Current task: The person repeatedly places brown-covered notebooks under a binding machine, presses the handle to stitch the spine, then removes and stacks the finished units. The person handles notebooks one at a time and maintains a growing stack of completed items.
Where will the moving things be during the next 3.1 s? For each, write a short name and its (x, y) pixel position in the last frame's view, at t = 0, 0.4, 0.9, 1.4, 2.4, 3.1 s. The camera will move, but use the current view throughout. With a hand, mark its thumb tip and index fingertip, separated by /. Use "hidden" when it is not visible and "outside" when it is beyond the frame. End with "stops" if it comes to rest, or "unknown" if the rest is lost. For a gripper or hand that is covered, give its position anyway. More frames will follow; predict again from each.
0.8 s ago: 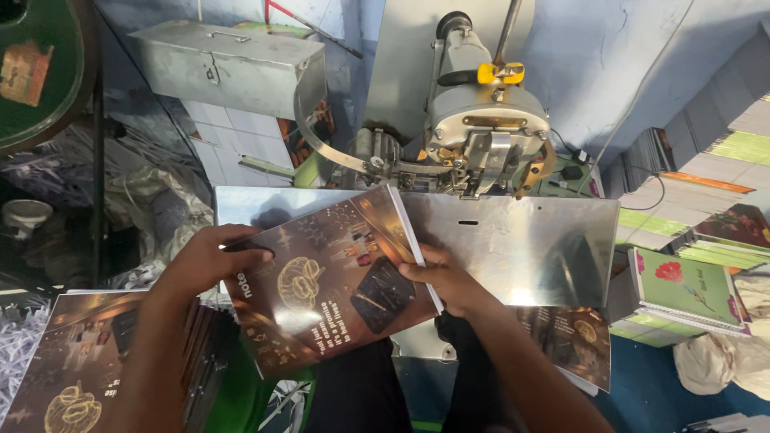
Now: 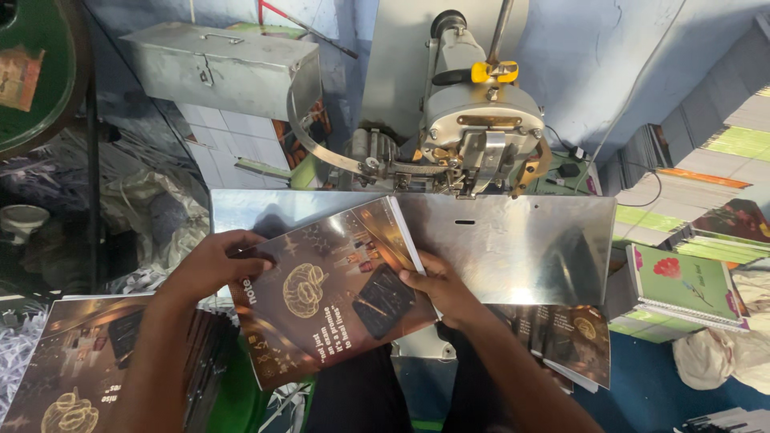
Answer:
brown-covered notebook: (331, 289) (326, 293) (313, 299) (306, 299) (258, 283) (227, 237)
left hand: (264, 268)/(270, 250) (258, 261)/(248, 241) (223, 264)/(223, 246) (246, 331)/(244, 322) (192, 323)/(196, 311) (84, 272)/(123, 267)
right hand: (403, 276)/(392, 258) (398, 279)/(389, 258) (395, 284)/(384, 261) (385, 283)/(378, 261) (378, 307)/(366, 284) (325, 283)/(331, 280)

